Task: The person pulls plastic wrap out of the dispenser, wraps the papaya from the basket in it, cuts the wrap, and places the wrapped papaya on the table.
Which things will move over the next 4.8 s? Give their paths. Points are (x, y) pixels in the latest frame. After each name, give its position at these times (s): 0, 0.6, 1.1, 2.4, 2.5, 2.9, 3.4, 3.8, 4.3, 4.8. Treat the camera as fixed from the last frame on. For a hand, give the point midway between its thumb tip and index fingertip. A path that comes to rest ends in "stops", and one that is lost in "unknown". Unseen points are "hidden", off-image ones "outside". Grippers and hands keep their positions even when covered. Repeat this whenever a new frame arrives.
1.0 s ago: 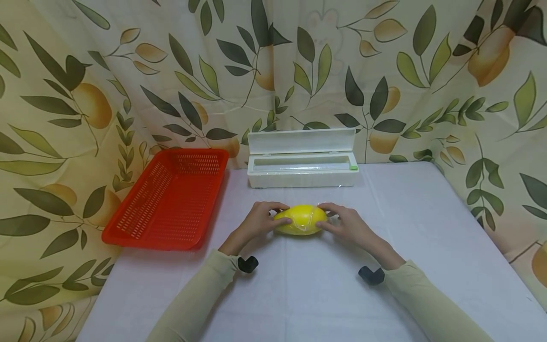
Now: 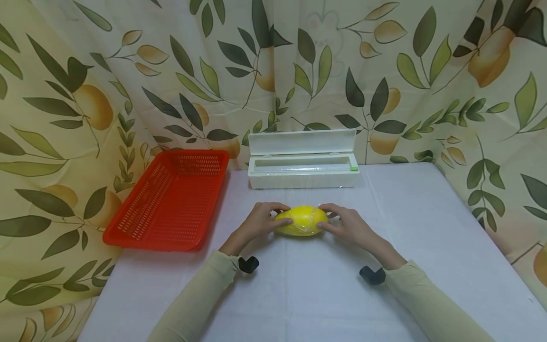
yellow papaya: (302, 220) (302, 221) (304, 219) (301, 211) (301, 210) (300, 205) (298, 203) (299, 202) stops
sheet of clear plastic wrap: (303, 205) (303, 205) (303, 203) (302, 198) (302, 196) stops
left hand: (302, 216) (302, 214) (298, 217) (296, 209) (295, 207) (297, 203) (299, 200) (300, 201) (300, 197) (300, 195)
right hand: (327, 216) (327, 216) (329, 214) (327, 208) (326, 206) (325, 200) (324, 198) (324, 201) (324, 196) (324, 194)

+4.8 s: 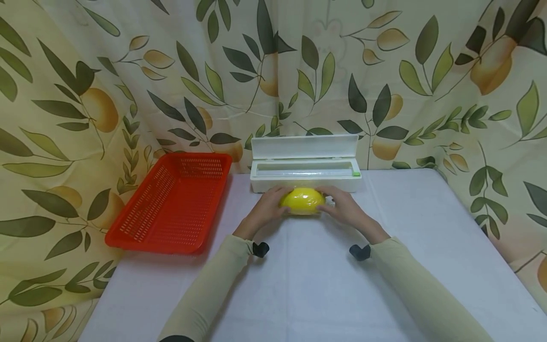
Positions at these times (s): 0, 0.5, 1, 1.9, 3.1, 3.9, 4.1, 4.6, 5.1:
sheet of clear plastic wrap: (305, 197) (305, 198) (305, 200) (307, 200) (341, 200) stops
left hand: (302, 199) (301, 199) (301, 199) (302, 200) (354, 172) (367, 175) stops
right hand: (325, 199) (328, 198) (355, 175) (361, 174) stops

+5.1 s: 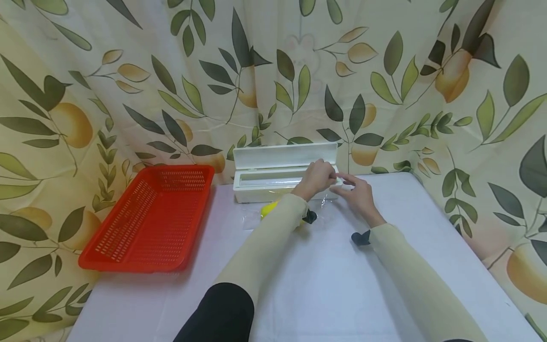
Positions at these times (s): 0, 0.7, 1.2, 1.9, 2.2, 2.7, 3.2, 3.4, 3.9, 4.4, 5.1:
left hand: (344, 180) (340, 181) (337, 182) (332, 182) (313, 182) (297, 183) (273, 184) (270, 184) (247, 183) stops

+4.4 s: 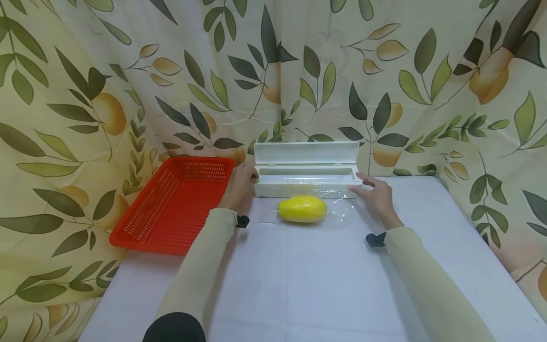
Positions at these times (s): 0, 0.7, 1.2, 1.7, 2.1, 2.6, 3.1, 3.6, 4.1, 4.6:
yellow papaya: (303, 209) (303, 209) (303, 209) (303, 209) (303, 209) (303, 209) (303, 218) stops
sheet of clear plastic wrap: (305, 206) (305, 206) (305, 206) (304, 205) (305, 205) (305, 206) (305, 212) (304, 216) stops
left hand: (266, 179) (267, 178) (267, 179) (273, 184) (273, 185) (272, 184) (271, 185) (269, 185) (266, 187) (263, 198)
right hand: (363, 179) (364, 180) (362, 183) (362, 186) (362, 188) (363, 189) (363, 192) (361, 196) (360, 201) (362, 208)

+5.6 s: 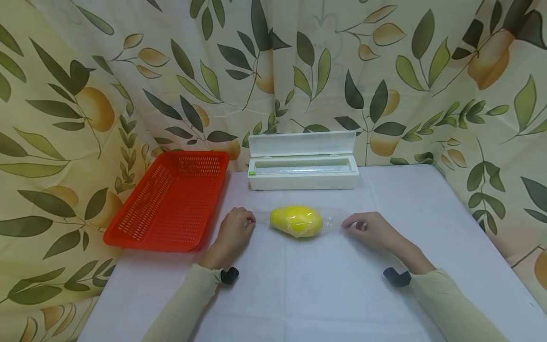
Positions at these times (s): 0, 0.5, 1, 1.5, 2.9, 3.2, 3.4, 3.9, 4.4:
left hand: (265, 223) (264, 221) (300, 216) (305, 214) (297, 211) (299, 232) (302, 236) (310, 240) (313, 240)
right hand: (356, 229) (357, 226) (329, 200) (320, 206) (324, 224) (326, 237) (325, 242) (323, 238) (322, 233)

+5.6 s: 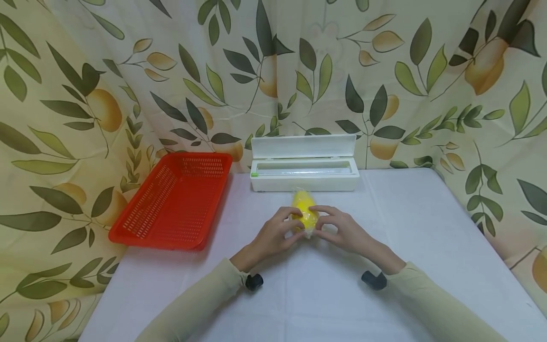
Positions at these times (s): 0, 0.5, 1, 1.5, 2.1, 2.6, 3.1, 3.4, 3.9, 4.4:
left hand: (313, 232) (309, 219) (313, 214) (315, 211) (312, 210) (311, 211) (301, 207) (304, 213) (309, 218) (308, 224)
right hand: (325, 235) (322, 223) (318, 212) (317, 216) (318, 210) (318, 211) (319, 213) (319, 212) (324, 218) (327, 229)

